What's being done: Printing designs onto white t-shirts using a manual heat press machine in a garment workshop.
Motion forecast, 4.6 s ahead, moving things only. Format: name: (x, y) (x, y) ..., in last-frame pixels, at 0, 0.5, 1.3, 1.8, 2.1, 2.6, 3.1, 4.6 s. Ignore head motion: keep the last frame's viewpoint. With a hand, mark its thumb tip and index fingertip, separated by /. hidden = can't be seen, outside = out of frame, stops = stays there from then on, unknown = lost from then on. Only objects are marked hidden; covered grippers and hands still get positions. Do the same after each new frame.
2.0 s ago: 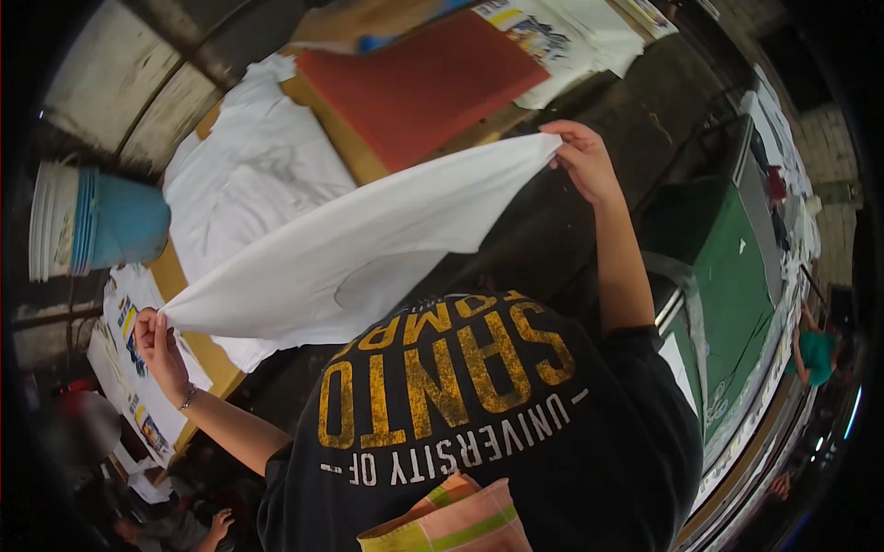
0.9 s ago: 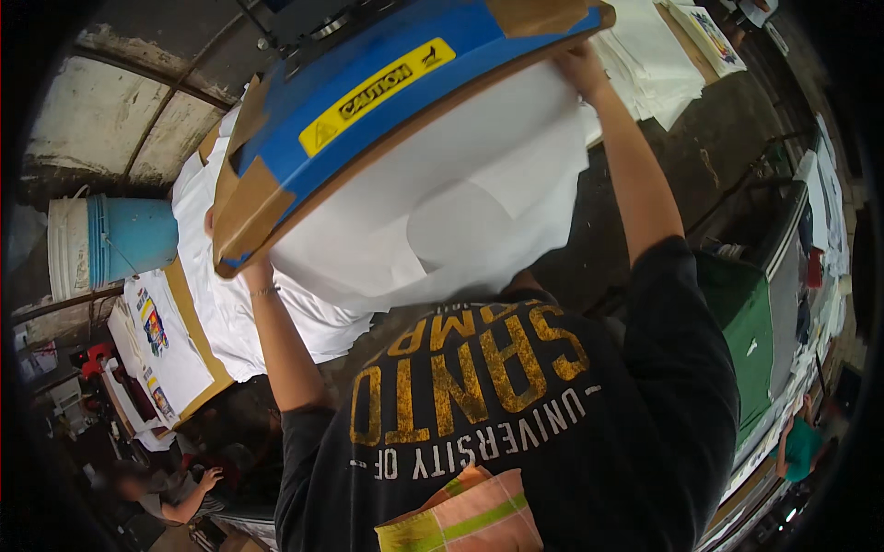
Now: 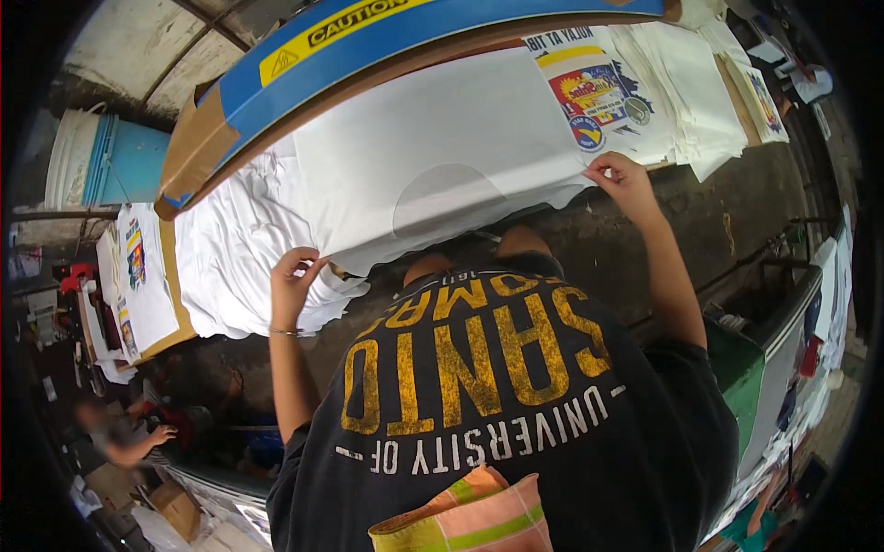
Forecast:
white t-shirt: (435, 159) (437, 150) (436, 191) (441, 202) (443, 206) (429, 182) stops
printed transfer sheet: (587, 94) (587, 94) (587, 94) (587, 94) (587, 94) (587, 94) (605, 72) (399, 128)
left hand: (320, 260)/(313, 257) (264, 129)/(263, 125) (280, 153)/(279, 148) (297, 191)/(299, 182) (297, 233)/(316, 227) (322, 249)/(330, 250) (362, 305)/(366, 309) (334, 169)/(317, 142)
right hand: (589, 175)/(593, 165) outside (553, 42)/(534, 51) (555, 52)/(536, 69) (567, 131)/(557, 144) (606, 120)/(611, 123) (668, 103)/(669, 105) (489, 105)/(484, 75)

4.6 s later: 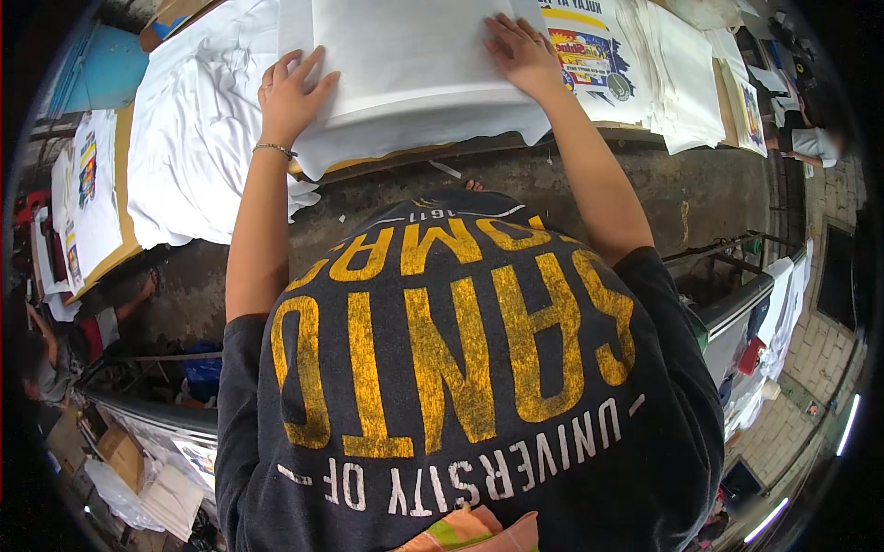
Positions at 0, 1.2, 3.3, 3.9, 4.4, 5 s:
blue heat press lid with black handle: outside outside outside outside outside (200, 15)
white t-shirt: (207, 145) (207, 145) (207, 145) (207, 145) (207, 145) (183, 153)
left hand: (334, 77)/(321, 51) (235, 90)/(239, 78) unknown
right hand: (489, 45)/(492, 19) (587, 34)/(573, 12) unknown

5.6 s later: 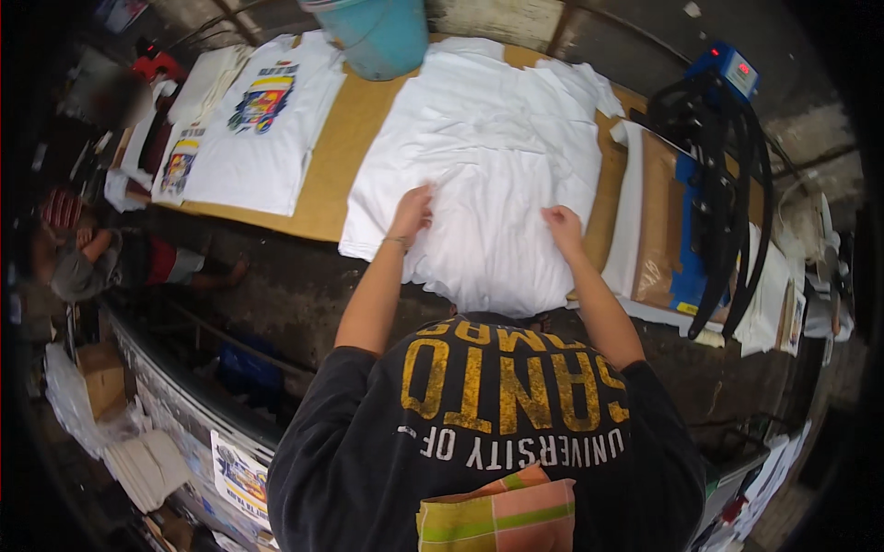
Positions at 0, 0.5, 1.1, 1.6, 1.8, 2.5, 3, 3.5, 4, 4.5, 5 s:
white t-shirt: (486, 221) (479, 230) (458, 250) (455, 228) (447, 195) (384, 53) (270, 159) (326, 96) (395, 38) (381, 117) (313, 113)
left hand: (432, 191)/(432, 192) (417, 230)/(439, 228) (355, 228)/(378, 230) (281, 189)/(293, 185) (223, 229)/(231, 212) (90, 80)/(93, 54) (196, 70)/(213, 41) unknown
right hand: (543, 211)/(551, 214) (567, 254)/(539, 255) (580, 267)/(542, 268) (672, 209)/(662, 192) (716, 249)/(717, 224) unknown

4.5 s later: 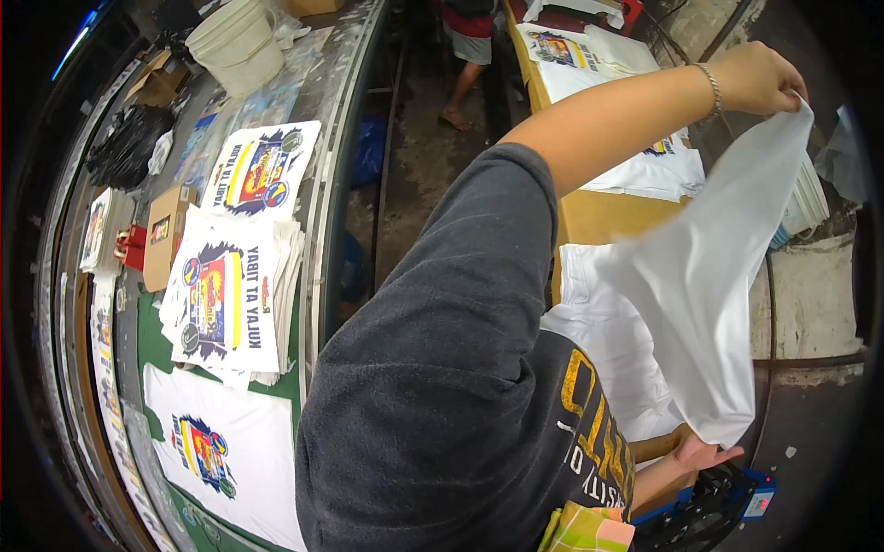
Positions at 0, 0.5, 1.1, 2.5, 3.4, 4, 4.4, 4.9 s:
white t-shirt: (711, 283) (726, 240) (744, 316) (782, 299) (649, 326) (664, 371) (719, 321) (719, 321)
left hand: (796, 111)/(799, 101) (766, 78)/(766, 81) (736, 43)/(739, 39) (778, 74)/(788, 75) (663, 21)/(676, 18) (661, 219)/(668, 215) (570, 407)/(573, 413) (555, 435)/(556, 442)
right hand: (734, 449)/(737, 407) (715, 433)/(715, 399) (765, 467)/(776, 463) unknown

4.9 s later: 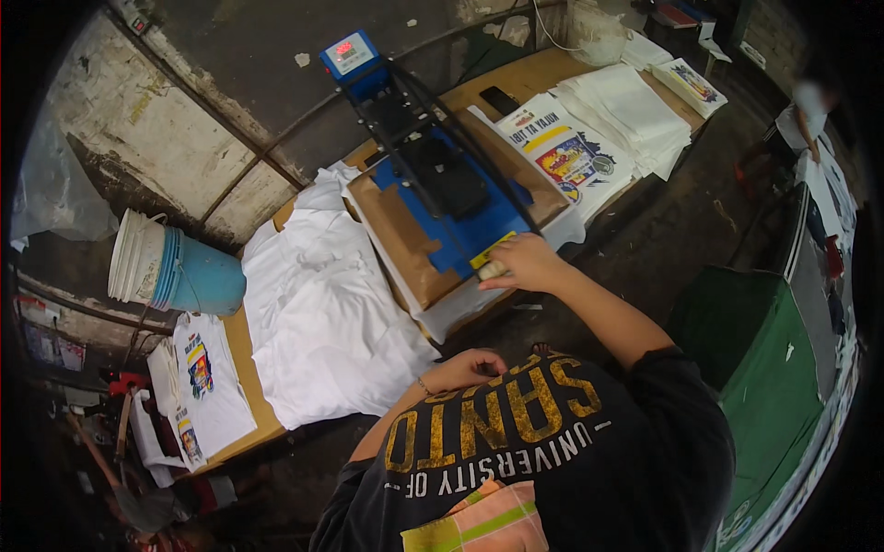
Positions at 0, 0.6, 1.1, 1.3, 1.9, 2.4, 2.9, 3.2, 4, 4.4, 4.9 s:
left hand: (496, 382)/(502, 373) (499, 368)/(503, 364) (443, 227)/(440, 234) (445, 234)/(443, 243) (448, 227)/(445, 239) (443, 229)/(444, 244) (438, 231)/(441, 246) (438, 232)/(440, 246) stops
right hand: (484, 286)/(502, 263) (432, 309)/(444, 282) (429, 290)/(420, 280) (421, 287)/(414, 276) (441, 290)/(448, 283) (433, 291)/(443, 284) (429, 293)/(439, 284) (426, 294)/(436, 285) (421, 296)/(432, 287) stops

